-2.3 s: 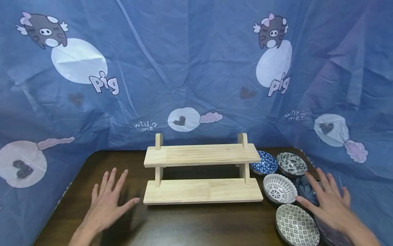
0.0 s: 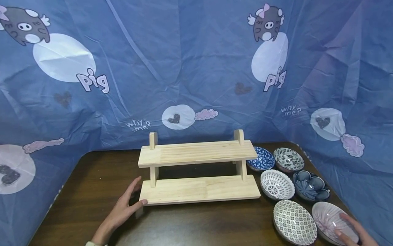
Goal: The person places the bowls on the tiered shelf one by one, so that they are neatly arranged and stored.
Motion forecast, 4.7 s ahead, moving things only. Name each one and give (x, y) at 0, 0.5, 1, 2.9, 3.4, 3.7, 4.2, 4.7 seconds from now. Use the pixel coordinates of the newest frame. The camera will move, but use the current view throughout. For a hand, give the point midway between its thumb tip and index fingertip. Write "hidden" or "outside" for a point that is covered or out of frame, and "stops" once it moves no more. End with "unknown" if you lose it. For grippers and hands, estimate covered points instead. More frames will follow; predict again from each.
pink striped bowl: (335, 223) (335, 223) (335, 223) hidden hidden hidden (327, 201) (307, 184)

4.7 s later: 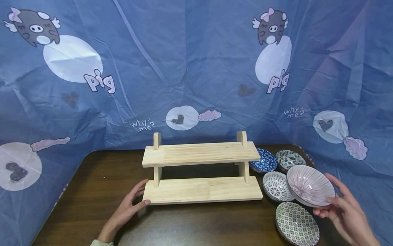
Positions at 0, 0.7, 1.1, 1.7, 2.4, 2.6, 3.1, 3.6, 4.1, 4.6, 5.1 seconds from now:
pink striped bowl: (310, 186) (280, 166) (261, 157) (239, 150) (218, 145) (213, 143) (199, 143) (185, 143) (176, 145) (172, 144) (168, 144)
right hand: (318, 182) (287, 161) (269, 152) (247, 144) (228, 140) (223, 139) (210, 137) (197, 137) (187, 139) (183, 139) (180, 139)

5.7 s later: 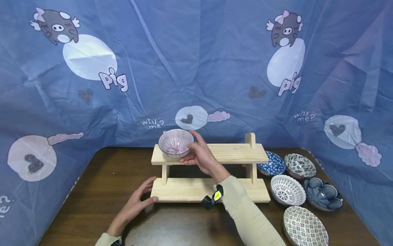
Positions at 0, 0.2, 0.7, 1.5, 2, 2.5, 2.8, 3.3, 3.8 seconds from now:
right hand: (188, 137) (187, 136) (192, 137) (207, 145) (220, 153) (241, 163) (256, 171) (285, 188) (311, 205)

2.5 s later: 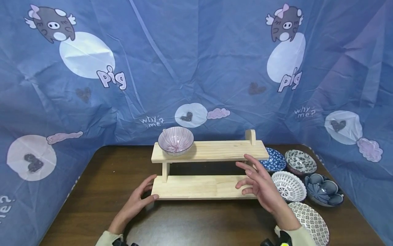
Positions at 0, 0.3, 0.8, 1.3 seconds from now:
right hand: (241, 160) (257, 168) (285, 184) (312, 201)

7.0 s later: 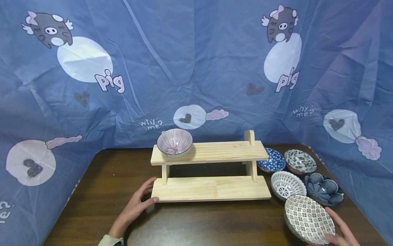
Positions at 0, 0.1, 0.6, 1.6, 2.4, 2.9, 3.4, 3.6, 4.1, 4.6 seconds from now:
white bowl with gray diamond pattern: (309, 220) (307, 218) (296, 203) (283, 178) (263, 156) (250, 147) (239, 144) (235, 143) (224, 142) (217, 142)
right hand: (318, 216) (317, 213) (306, 197) (293, 172) (272, 150) (258, 141) (248, 137) (244, 137) (234, 137) (227, 137)

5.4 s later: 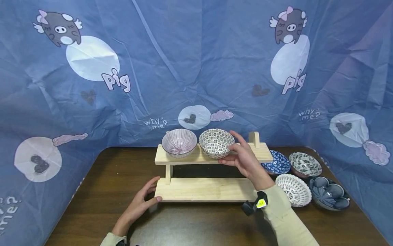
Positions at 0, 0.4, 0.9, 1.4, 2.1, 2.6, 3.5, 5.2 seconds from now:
right hand: (228, 138) (227, 138) (228, 137) (233, 138) (247, 141) (264, 147) (295, 161) (358, 188)

